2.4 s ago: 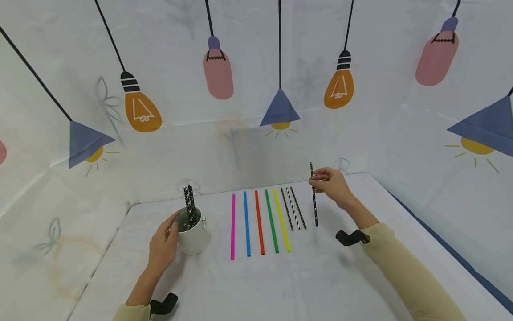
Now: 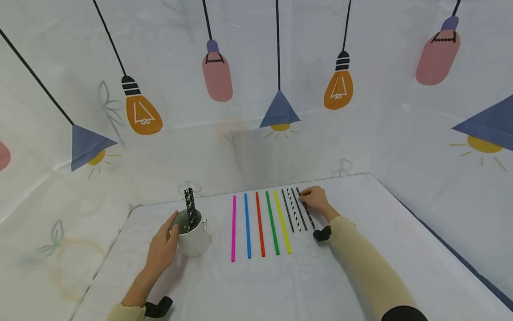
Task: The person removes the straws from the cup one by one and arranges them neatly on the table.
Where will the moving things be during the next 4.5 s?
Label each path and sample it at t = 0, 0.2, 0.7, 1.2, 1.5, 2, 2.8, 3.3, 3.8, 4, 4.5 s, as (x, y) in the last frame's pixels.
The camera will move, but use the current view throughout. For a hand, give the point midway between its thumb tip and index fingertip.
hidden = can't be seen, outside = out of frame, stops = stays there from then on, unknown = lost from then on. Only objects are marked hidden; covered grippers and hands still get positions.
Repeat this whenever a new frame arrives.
black paper straw with white pattern: hidden hidden hidden hidden hidden hidden hidden (192, 224) (212, 210) (233, 197) (300, 198)
right hand: (302, 198) (302, 198) (302, 198) (300, 193) (281, 190) (232, 209) (183, 233) (190, 228) (223, 201) (249, 184) (298, 170)

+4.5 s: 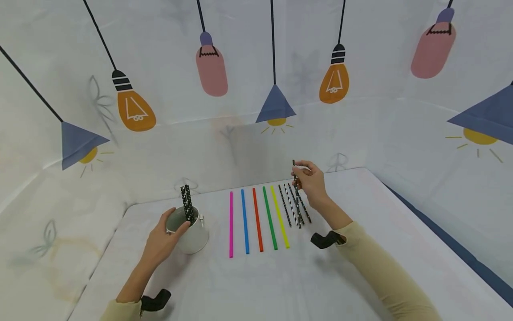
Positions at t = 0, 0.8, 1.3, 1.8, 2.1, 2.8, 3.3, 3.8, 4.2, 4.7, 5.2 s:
black paper straw with white pattern: (297, 193) (310, 198) (311, 201) stops
right hand: (295, 165) (307, 181) (307, 186) (306, 188) (305, 189) (304, 190) (303, 190) (303, 190) (303, 190) (304, 189) (293, 191)

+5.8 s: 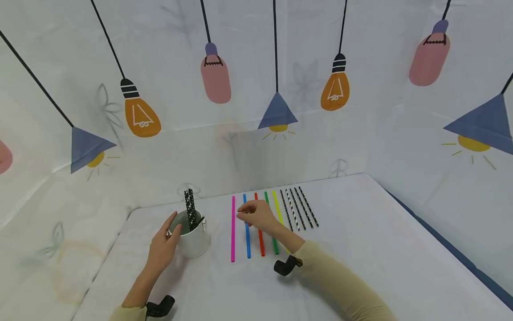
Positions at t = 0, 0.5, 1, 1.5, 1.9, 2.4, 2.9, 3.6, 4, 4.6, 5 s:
plain black straw: (200, 221) (200, 221) (199, 222) (205, 217) (249, 214) (296, 217) (320, 204) (325, 200) (323, 201) (319, 206) (317, 206)
right hand: (237, 217) (201, 224) (196, 224) (213, 212) (242, 203) (283, 196) (309, 185) (316, 188) (316, 189) (313, 192) (311, 193)

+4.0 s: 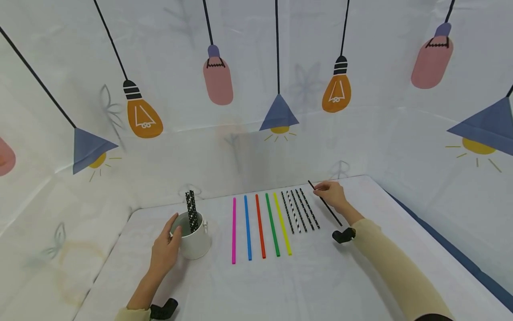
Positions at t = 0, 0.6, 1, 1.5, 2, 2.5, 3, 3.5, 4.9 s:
plain black straw: (325, 203) (320, 208) (318, 208) (316, 208) (315, 208) (315, 208) (315, 208) (315, 207) (315, 203)
right hand: (317, 191) (314, 194) (312, 195) (311, 195) (311, 196) (310, 196) (311, 196) (310, 197) (222, 191)

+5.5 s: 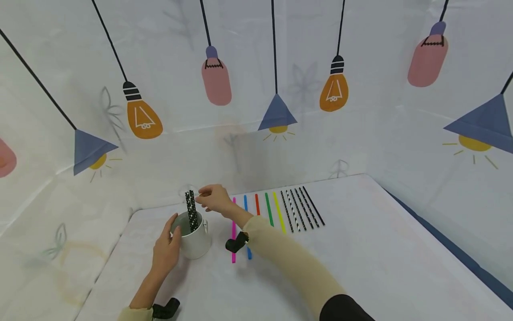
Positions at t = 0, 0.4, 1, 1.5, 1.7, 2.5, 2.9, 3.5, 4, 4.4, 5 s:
black straw with fine white dots: (194, 207) (194, 207) (194, 207) (197, 203) (199, 195) (258, 180) (279, 185) (304, 192) (317, 195) (318, 199) (318, 202)
right hand: (194, 198) (191, 201) (187, 204) (193, 196) (198, 183) (253, 164) (273, 170) (302, 177) (314, 182) (315, 186) (314, 192)

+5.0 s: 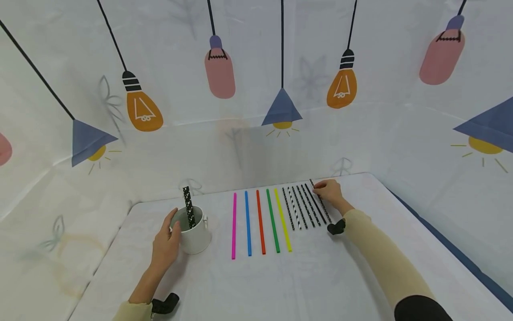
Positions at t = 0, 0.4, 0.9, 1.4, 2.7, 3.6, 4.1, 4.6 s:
right hand: (317, 190) (317, 192) (317, 193) (317, 193) (317, 193) (302, 179) (242, 178) (197, 193)

